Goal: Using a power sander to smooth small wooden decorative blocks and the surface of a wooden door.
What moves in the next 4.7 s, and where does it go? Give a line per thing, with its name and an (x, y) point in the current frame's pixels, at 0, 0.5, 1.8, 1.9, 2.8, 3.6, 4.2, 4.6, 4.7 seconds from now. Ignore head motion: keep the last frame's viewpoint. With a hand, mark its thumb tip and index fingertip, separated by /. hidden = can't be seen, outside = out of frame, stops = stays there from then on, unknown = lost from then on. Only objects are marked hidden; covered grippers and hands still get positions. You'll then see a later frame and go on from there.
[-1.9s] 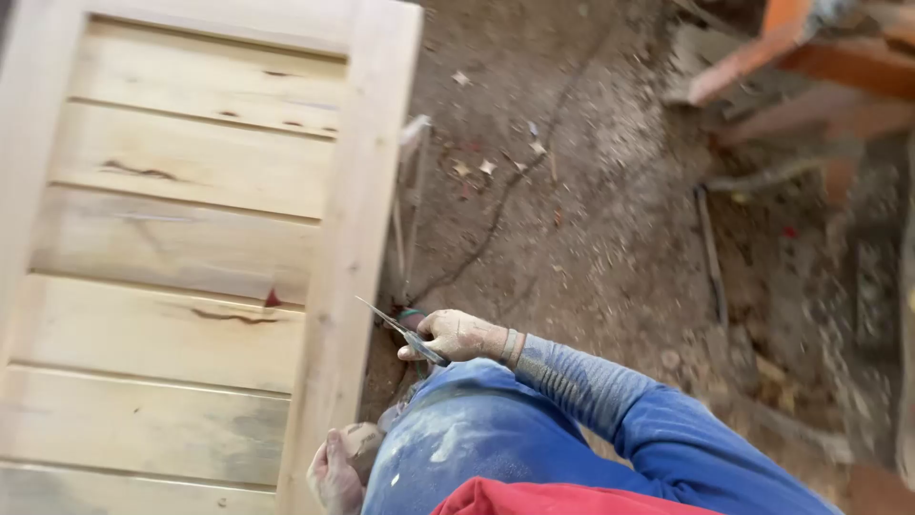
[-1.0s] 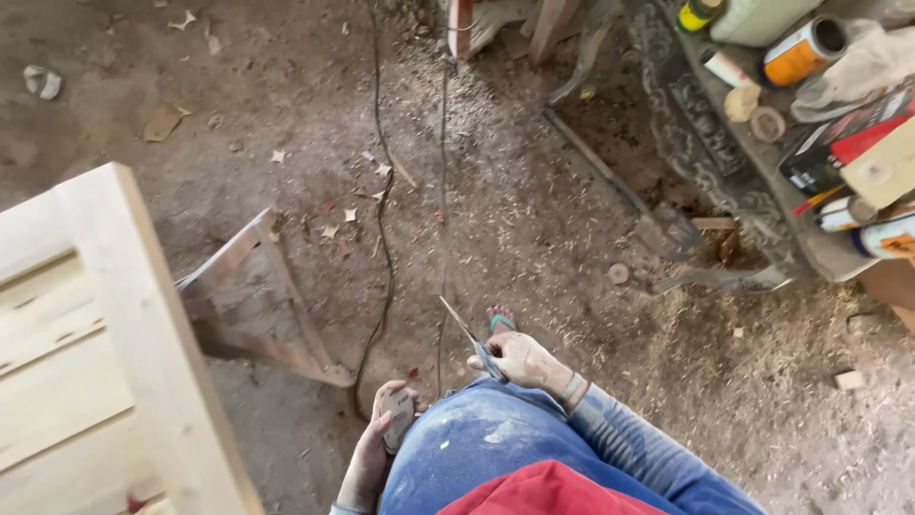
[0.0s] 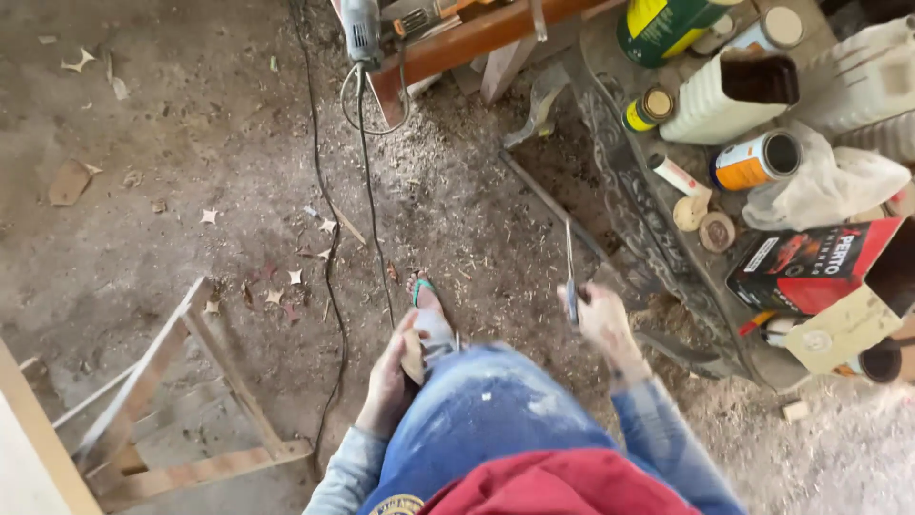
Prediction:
metal scissors: (570, 280) (532, 178) (425, 170) (425, 170) (425, 170) (425, 170) hidden hidden hidden
round sandpaper disc: (413, 356) (336, 373) (287, 405) (288, 401) (418, 115) (389, 67) hidden hidden hidden
teal and white corded power sander: (360, 21) (360, 21) (360, 21) (360, 21) (360, 21) (264, 161) (280, 55) (261, 105) (252, 142)
left hand: (396, 333)/(414, 312) (316, 349)/(345, 330) (259, 390)/(275, 368) (258, 385)/(279, 359) (268, 326)/(315, 305) (308, 373)/(334, 347) (375, 397)/(383, 374) (344, 398)/(348, 387) (331, 383)/(328, 377)
right hand: (559, 292)/(564, 305) (546, 197)/(558, 194) (356, 227)/(362, 201) (295, 316)/(286, 263) (407, 139)/(417, 87) (273, 140)/(286, 143) (254, 60)/(264, 55) (243, 118)/(238, 106) (237, 149)/(233, 142)

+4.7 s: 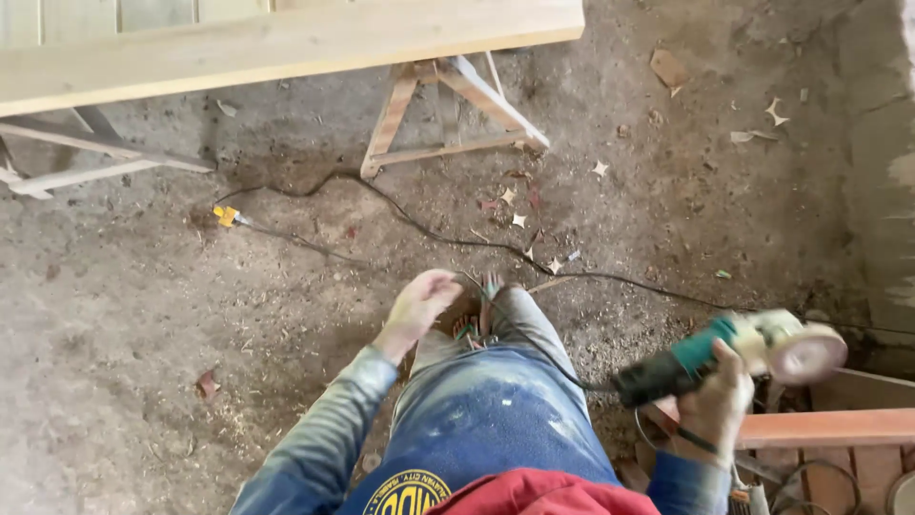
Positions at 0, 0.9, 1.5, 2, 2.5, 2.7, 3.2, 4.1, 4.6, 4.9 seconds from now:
teal and white corded power sander: (719, 353) (618, 288) (673, 348) (676, 338) (653, 313) (652, 307) stops
woven sack of wooden blocks: hidden outside outside outside outside outside (523, 17) (540, 19) stops
pyramid-shaped wooden block: hidden hidden hidden hidden hidden hidden hidden hidden (473, 91) (459, 113)
left hand: (454, 291)/(455, 280) (565, 344)/(572, 312) (448, 70)/(428, 77) (471, 46)/(469, 44) (456, 87)/(452, 94) (452, 103)/(452, 103) (485, 115)/(461, 116) (476, 62)/(449, 22) (455, 81)/(463, 83) (433, 109)/(446, 105)
right hand: (723, 344)/(722, 328) (629, 290)/(613, 255) (659, 354)/(679, 338) (657, 357)/(674, 345) (639, 331)/(661, 315) (636, 329)/(654, 314) (636, 322)/(653, 306) (631, 324)/(653, 308) (627, 324)/(650, 306) (660, 323)/(650, 301)

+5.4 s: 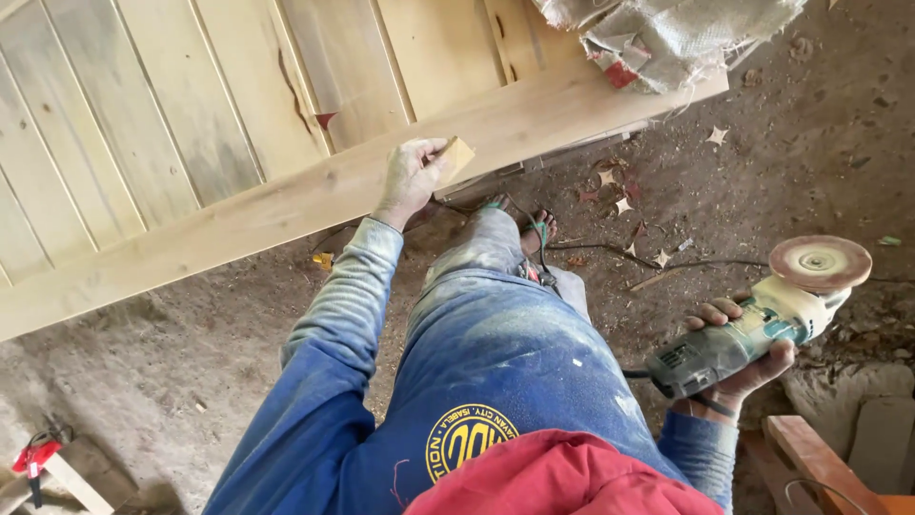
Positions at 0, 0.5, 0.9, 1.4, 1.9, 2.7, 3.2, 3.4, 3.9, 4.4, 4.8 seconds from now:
teal and white corded power sander: (755, 325) (720, 330) (701, 340) (727, 316) (729, 335) (710, 339) (658, 308) (638, 289) (625, 257) (660, 262) (618, 259)
pyramid-shaped wooden block: (452, 159) (502, 145) (583, 163) (670, 172) (670, 172) (596, 161) (620, 190) (621, 185) (621, 179) (613, 185) (620, 182)
left hand: (448, 158)/(451, 145) (475, 155)/(482, 134) (536, 194)/(548, 137) (642, 380)/(654, 327) (629, 369)/(647, 351) (566, 175)/(540, 131) (579, 200)/(594, 186) (586, 198)/(601, 177) (580, 191)/(598, 175) stops
right hand: (786, 353)/(744, 308) (728, 342)/(712, 304) (707, 354)/(692, 313) (737, 332)/(718, 294) (751, 345)/(727, 306) (709, 353)/(691, 319) (629, 319)/(664, 304) (609, 301)/(654, 288) (601, 284)/(651, 256) (631, 280)/(682, 267) (599, 288)/(648, 259)

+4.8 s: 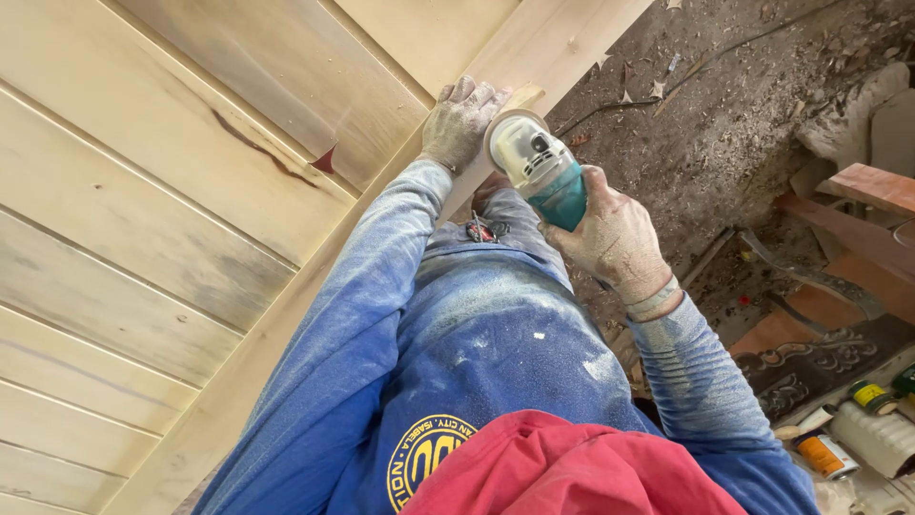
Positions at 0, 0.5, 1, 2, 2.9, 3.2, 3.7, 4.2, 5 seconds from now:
teal and white corded power sander: (552, 186) (602, 165) (568, 181) (604, 198) (582, 168) (553, 179) (624, 164) (592, 193) (565, 172)
pyramid-shaped wooden block: (518, 100) (513, 104) (520, 98) (502, 109) (502, 104) (510, 97) (502, 111) (492, 112) (486, 106)
right hand: (544, 227)/(584, 170) (582, 203)/(631, 157) (561, 220)/(597, 166) (577, 229)/(622, 193) (567, 205)/(609, 158) (550, 219)/(587, 166) (598, 196)/(645, 160) (569, 226)/(613, 188) (550, 207)/(594, 160)

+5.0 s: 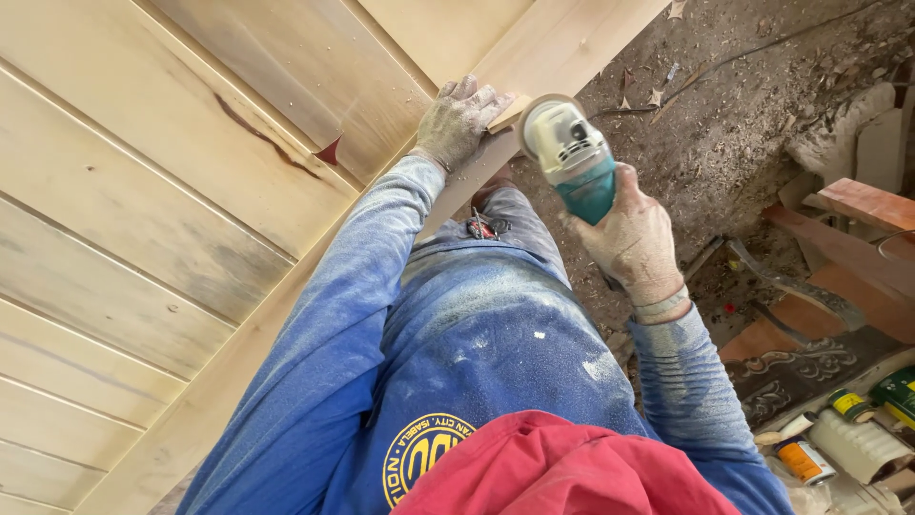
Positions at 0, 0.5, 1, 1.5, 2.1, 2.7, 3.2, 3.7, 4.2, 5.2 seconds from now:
teal and white corded power sander: (582, 182) (548, 191) (603, 170) (547, 192) (588, 183) (561, 182) (615, 169) (618, 197) (549, 195) (575, 182)
left hand: (501, 124)/(512, 92) (498, 125)/(509, 93) (511, 126)/(508, 92) (499, 123)/(512, 90) (504, 124)/(509, 89) (497, 119)/(509, 92) (505, 129)/(506, 94) (502, 144)/(509, 112) (497, 126)/(512, 93) (501, 124)/(511, 90)
right hand: (565, 216)/(612, 172) (539, 230)/(577, 175) (579, 207)/(631, 165) (542, 234)/(578, 179) (571, 217)/(616, 173) (551, 222)/(593, 164) (588, 206)/(639, 167) (590, 229)/(636, 196) (537, 234)/(580, 178) (563, 219)/(605, 167)

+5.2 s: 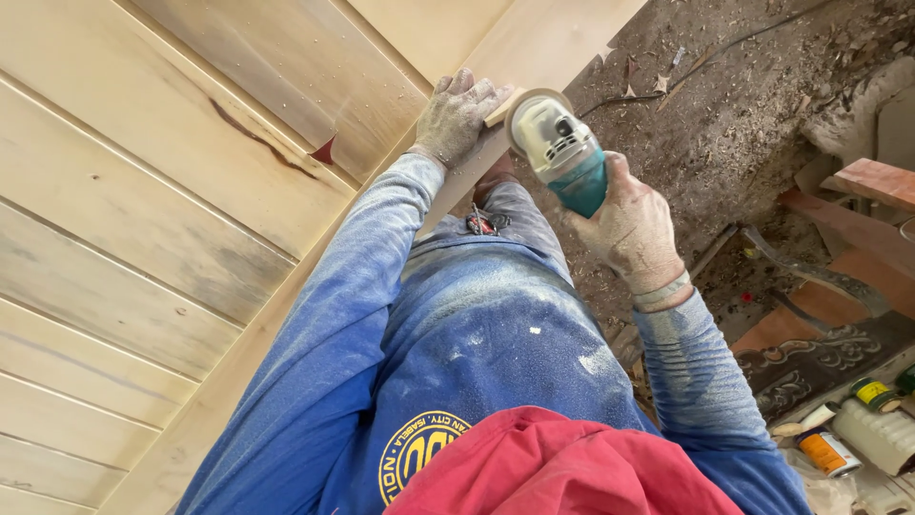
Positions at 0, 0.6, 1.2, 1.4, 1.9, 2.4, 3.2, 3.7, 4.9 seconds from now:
teal and white corded power sander: (573, 175) (551, 181) (637, 175) (665, 185) (645, 182) (599, 159) (606, 155) stops
pyramid-shaped wooden block: (502, 104) (513, 97) (507, 106) (511, 104) (551, 93) stops
left hand: (498, 121)/(507, 86) (495, 116)/(512, 84) (514, 124)/(515, 90) (518, 130)/(503, 93) (525, 107)/(541, 67) (525, 97)/(547, 65) (525, 103)/(544, 69) stops
right hand: (562, 213)/(603, 158) (542, 220)/(584, 172) (603, 205)/(647, 172) (631, 212)/(660, 176) (618, 198)/(648, 173) (578, 179)/(620, 158) (581, 172)/(619, 152) (583, 181)/(620, 158) (589, 178)/(629, 151)

